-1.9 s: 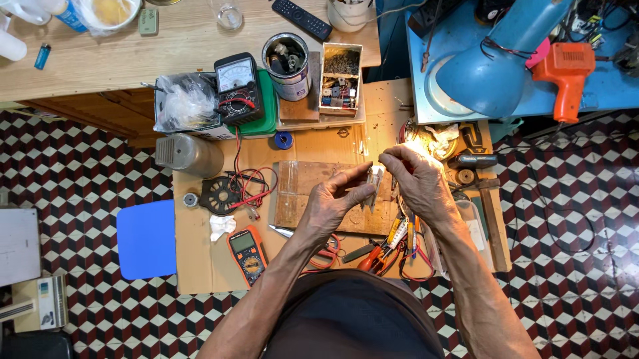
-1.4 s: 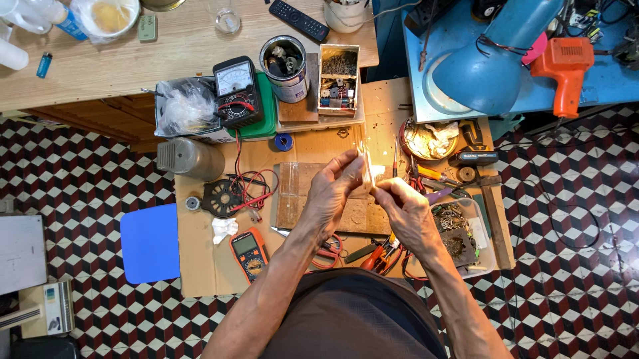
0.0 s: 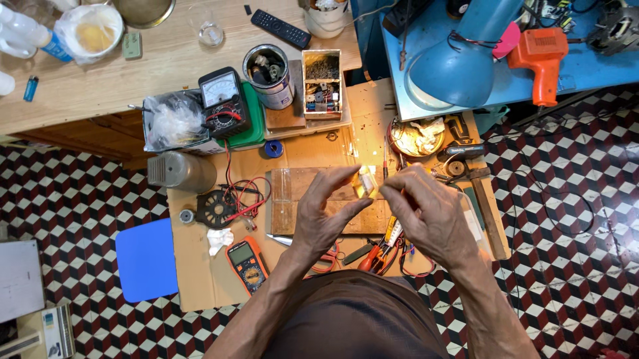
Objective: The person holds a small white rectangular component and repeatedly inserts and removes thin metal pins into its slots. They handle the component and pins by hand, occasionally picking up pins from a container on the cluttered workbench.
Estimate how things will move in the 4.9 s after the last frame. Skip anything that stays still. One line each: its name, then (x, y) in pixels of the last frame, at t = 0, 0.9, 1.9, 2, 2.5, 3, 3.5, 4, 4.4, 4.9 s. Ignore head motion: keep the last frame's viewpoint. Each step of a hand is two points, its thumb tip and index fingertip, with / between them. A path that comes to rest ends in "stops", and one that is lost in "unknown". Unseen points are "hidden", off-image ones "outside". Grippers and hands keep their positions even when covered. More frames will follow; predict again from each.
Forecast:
small white rectangular plastic bobbin: (365, 182) (360, 186) (371, 188) (371, 188) (367, 170) (360, 160) (357, 158) (353, 157) (352, 158) (366, 178)
thin copper wire: (379, 187) (374, 208) (379, 171) (379, 171) (375, 175) (370, 186) (371, 185) (369, 187) (368, 186) (367, 148)
left hand: (368, 205)/(356, 167) (361, 212)/(360, 192) (370, 209)/(366, 174) (370, 209)/(366, 174) (357, 174)/(353, 152) (352, 160)/(347, 143) (349, 159)/(342, 142) (342, 156)/(341, 144) (344, 159)/(338, 143) (360, 186)/(355, 156)
right hand: (385, 194)/(387, 192) (380, 222)/(383, 217) (382, 174)/(386, 168) (382, 173)/(385, 168) (379, 181)/(376, 184) (378, 195)/(375, 193) (378, 198)/(376, 197) (375, 199)/(374, 197) (376, 199)/(374, 200) (375, 146)/(376, 142)

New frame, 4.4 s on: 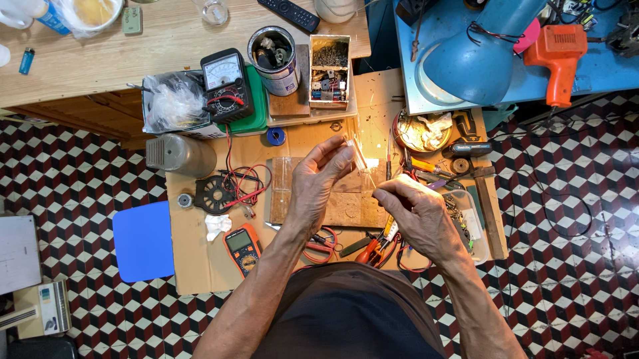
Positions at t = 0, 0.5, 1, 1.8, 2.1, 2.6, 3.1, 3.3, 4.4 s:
small white rectangular plastic bobbin: (356, 155) (369, 175) (372, 176) (362, 158) (360, 159) (358, 156) (335, 132) (335, 129) (335, 124)
thin copper wire: (371, 183) (372, 145) (372, 142) (372, 168) (365, 141) (355, 131) (349, 150) (347, 153) (355, 153)
left hand: (348, 156)/(343, 139) (363, 184)/(359, 153) (366, 185)/(364, 153) (360, 163)/(351, 139) (355, 164)/(350, 141) (353, 164)/(348, 139) (324, 130)/(328, 119) (323, 125)/(327, 118) (327, 121)/(329, 115)
right hand: (378, 197)/(376, 198) (379, 144)/(382, 140) (378, 140)/(376, 143) (379, 171)/(377, 170) (370, 141)/(372, 139) (359, 131)/(364, 129) (354, 152)/(354, 149) (354, 160)/(354, 154) (363, 163)/(361, 157)

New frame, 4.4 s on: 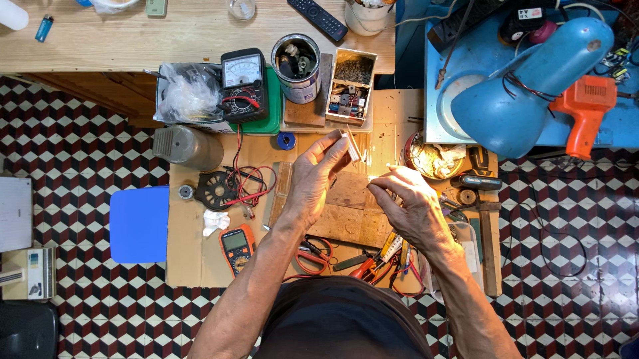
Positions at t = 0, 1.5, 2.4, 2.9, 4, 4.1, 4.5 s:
small white rectangular plastic bobbin: (350, 146) (345, 165) (327, 124) outside (222, 17) (199, 18) (207, 17)
thin copper wire: (366, 179) (348, 135) (339, 153) outside (351, 10) hidden hidden
left hand: (343, 144)/(345, 135) (337, 168)/(338, 142) (317, 125)/(315, 108) outside (207, 17)/(197, 4) (177, 17)/outside (180, 20)/outside
right hand: (373, 191)/(373, 184) (353, 133)/(352, 138) (346, 165)/(347, 159) outside (362, 23)/(359, 22) outside outside

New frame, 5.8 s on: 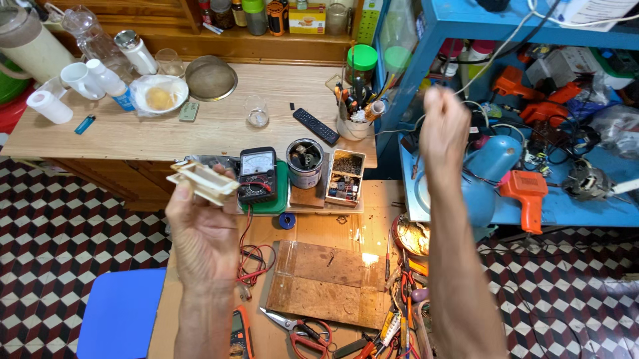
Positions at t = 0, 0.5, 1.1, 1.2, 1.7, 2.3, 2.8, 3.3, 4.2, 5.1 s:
small white rectangular plastic bobbin: (205, 182) (215, 207) (229, 251) (231, 270) outside outside outside outside outside outside
left hand: (188, 188)/(192, 167) (198, 211)/(205, 190) (203, 259)/(226, 225) (201, 282)/(227, 242) outside outside outside outside outside outside
right hand: (432, 91)/(427, 98) (406, 264)/(390, 246) outside outside outside outside outside outside outside outside

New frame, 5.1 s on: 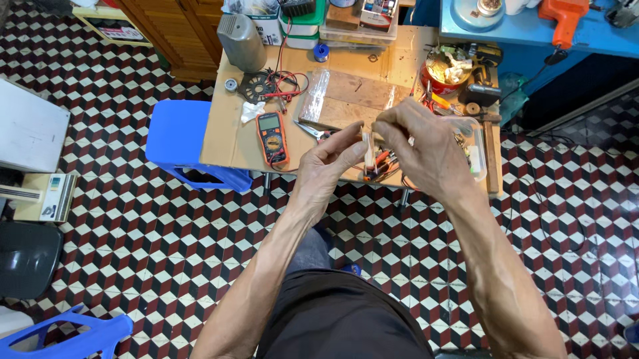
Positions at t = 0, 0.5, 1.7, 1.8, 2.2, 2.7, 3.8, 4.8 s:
small white rectangular plastic bobbin: (368, 151) (382, 101) (402, 45) (401, 41) (409, 40) (416, 46) (396, 27) (407, 53)
thin copper wire: (372, 128) (388, 51) (406, 27) (407, 43) (419, 29) (418, 37) (405, 47) (411, 35)
left hand: (361, 148)/(358, 127) (376, 92)/(378, 86) (397, 35)/(398, 33) (395, 31)/(394, 29) (406, 31)/(404, 29) (412, 37)/(410, 41) (387, 17)/(389, 24) (404, 48)/(402, 43)
right hand: (381, 130)/(386, 130) (393, 49)/(398, 47) (411, 20)/(410, 34) (407, 41)/(405, 54) (424, 28)/(424, 35) (422, 34)/(422, 43) (410, 58)/(409, 62) (416, 30)/(415, 39)

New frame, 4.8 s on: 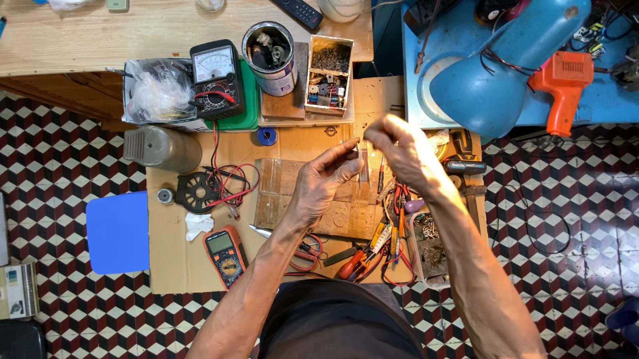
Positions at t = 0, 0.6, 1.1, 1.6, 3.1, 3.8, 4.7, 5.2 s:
small white rectangular plastic bobbin: (362, 165) (348, 133) (335, 120) (325, 101) (291, 15) (251, 95) (259, 218) (296, 326)
thin copper wire: (364, 138) (359, 151) hidden hidden hidden hidden hidden hidden
left hand: (357, 167)/(355, 143) (329, 127)/(338, 122) (327, 126)/(320, 111) (322, 112)/(328, 99) (304, 30)/(277, 4) (269, 107)/(240, 83) (274, 235)/(253, 200) (315, 338)/(286, 301)
right hand: (370, 135)/(371, 139) (362, 156)/(363, 151) (346, 131)/(356, 122) (339, 111)/(342, 90) outside outside (458, 317)/(461, 308) outside

